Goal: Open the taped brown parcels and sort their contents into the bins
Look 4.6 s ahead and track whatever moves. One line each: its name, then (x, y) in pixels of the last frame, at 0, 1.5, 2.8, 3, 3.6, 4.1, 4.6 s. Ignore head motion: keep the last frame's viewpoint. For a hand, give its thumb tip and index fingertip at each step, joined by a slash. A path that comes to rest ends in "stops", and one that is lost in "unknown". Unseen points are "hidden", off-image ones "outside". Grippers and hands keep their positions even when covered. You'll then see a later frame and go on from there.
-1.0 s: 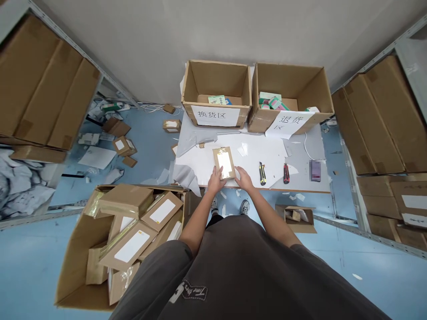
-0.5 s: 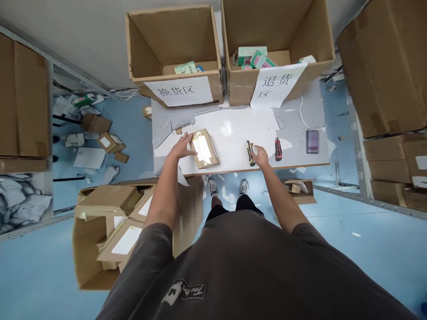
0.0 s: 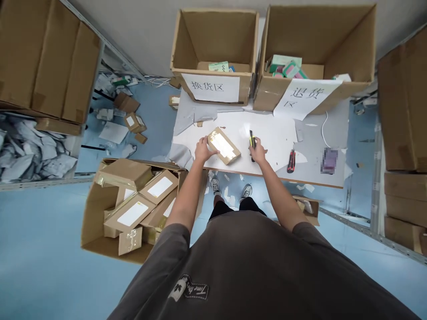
yellow and black utility knife: (252, 145) hidden (255, 174) (250, 170) (244, 159) (246, 160) (246, 166)
left hand: (219, 152)/(207, 135) (217, 149)/(211, 137) (224, 161)/(234, 154) (225, 160)/(233, 154) (226, 158)/(231, 151) (226, 160)/(232, 151) (225, 162)/(232, 153)
right hand: (246, 144)/(247, 136) (223, 146)/(222, 141) (253, 169)/(255, 165) (249, 165)/(248, 165) (242, 159)/(243, 159) (241, 159)/(244, 160) (241, 161)/(241, 164)

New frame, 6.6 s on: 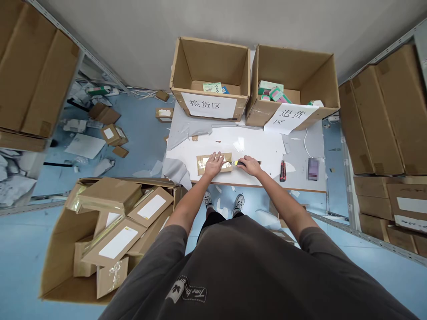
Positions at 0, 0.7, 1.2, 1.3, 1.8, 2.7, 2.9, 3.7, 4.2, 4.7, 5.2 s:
yellow and black utility knife: (246, 164) (242, 161) (242, 166) (242, 167) (241, 168) (244, 164) (244, 162) (235, 168) (220, 149) (230, 167) (237, 171)
left hand: (224, 165)/(225, 158) (224, 162)/(225, 158) (224, 162)/(225, 158) (224, 162)/(225, 158) (224, 161)/(224, 158) (224, 161)/(224, 158) (224, 161)/(224, 158) (216, 163)/(216, 153) (211, 168)/(200, 160) (209, 174)/(214, 168) (214, 177)/(217, 162)
right hand: (238, 165)/(238, 163) (237, 165)/(238, 162) (238, 167)/(239, 165) (238, 168)/(238, 166) (236, 168)/(237, 166) (236, 165)/(237, 163) (236, 164)/(237, 162) (226, 166)/(232, 166) (215, 154)/(222, 152) (220, 167)/(228, 166) (232, 166)/(234, 169)

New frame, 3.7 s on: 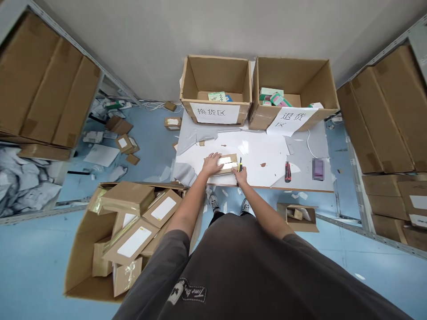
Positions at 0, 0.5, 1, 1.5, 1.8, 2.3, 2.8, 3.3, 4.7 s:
small taped brown parcel: (223, 164) (217, 166) (214, 166) stops
yellow and black utility knife: (240, 169) (226, 151) (236, 168) (243, 172) (239, 171) (239, 169) (240, 173) (241, 184) (243, 174)
left hand: (223, 165)/(221, 155) (218, 169)/(208, 162) (216, 176)/(221, 170) (221, 178)/(223, 164) (221, 178)/(222, 160) (222, 179)/(222, 160) (222, 179)/(224, 161) (222, 179)/(225, 166) (225, 170)/(227, 163)
right hand: (231, 168)/(237, 167) (221, 156)/(228, 154) (226, 169)/(233, 168) (238, 167)/(239, 170) (234, 172)/(236, 171) (235, 170)/(236, 169) (236, 173)/(238, 175) (233, 179)/(238, 183) (239, 175)/(240, 173)

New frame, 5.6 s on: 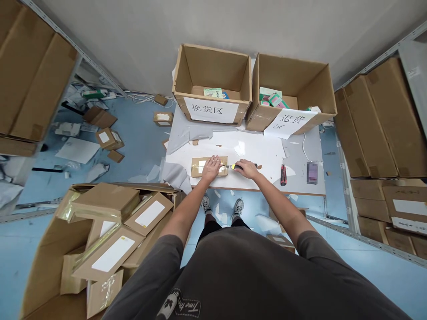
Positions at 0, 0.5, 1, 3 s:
yellow and black utility knife: (240, 167) (238, 162) (240, 174) (228, 181)
left hand: (221, 164)/(222, 161) (220, 165)/(221, 162) (217, 162)/(217, 156) (205, 176)/(202, 171)
right hand: (235, 169)/(234, 167) (232, 165)/(232, 164) (232, 168)/(237, 171) (220, 171)/(220, 175)

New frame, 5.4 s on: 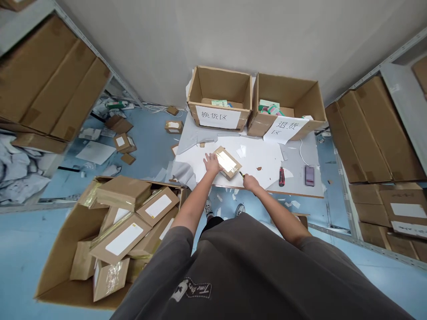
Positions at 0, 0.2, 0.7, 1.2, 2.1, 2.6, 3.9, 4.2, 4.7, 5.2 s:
small taped brown parcel: (227, 163) (226, 162) (226, 162) (219, 162) (216, 162) (216, 161) (217, 162) (215, 165) stops
yellow and black utility knife: hidden (249, 178) (248, 178) (245, 174) (239, 168) (242, 174) (241, 172) (242, 169) (241, 168) (244, 166)
left hand: (225, 170)/(219, 155) (227, 176)/(234, 165) (227, 174)/(232, 169) (228, 174)/(230, 165) (224, 172)/(228, 162) (223, 173)/(227, 158) (224, 163)/(227, 157) (224, 165)/(224, 158) stops

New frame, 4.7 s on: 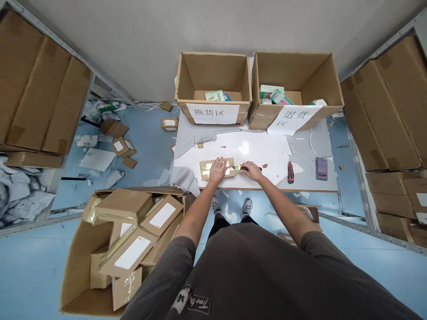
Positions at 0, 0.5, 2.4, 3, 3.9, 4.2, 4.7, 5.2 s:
yellow and black utility knife: (245, 168) (247, 165) (235, 169) (242, 167) (240, 166) (240, 167) (241, 175) (240, 176)
left hand: (228, 168)/(227, 160) (226, 167)/(227, 161) (212, 184)/(220, 177) (222, 176)/(223, 164) (222, 177)/(223, 163) (222, 177)/(223, 165) (222, 178)/(221, 161) (222, 179)/(219, 159)
right hand: (239, 170)/(239, 167) (239, 168)/(239, 165) (222, 168)/(230, 166) (235, 158)/(240, 161) (233, 169)/(236, 168) (234, 169)/(237, 168) (228, 172)/(236, 173) (230, 173)/(235, 175)

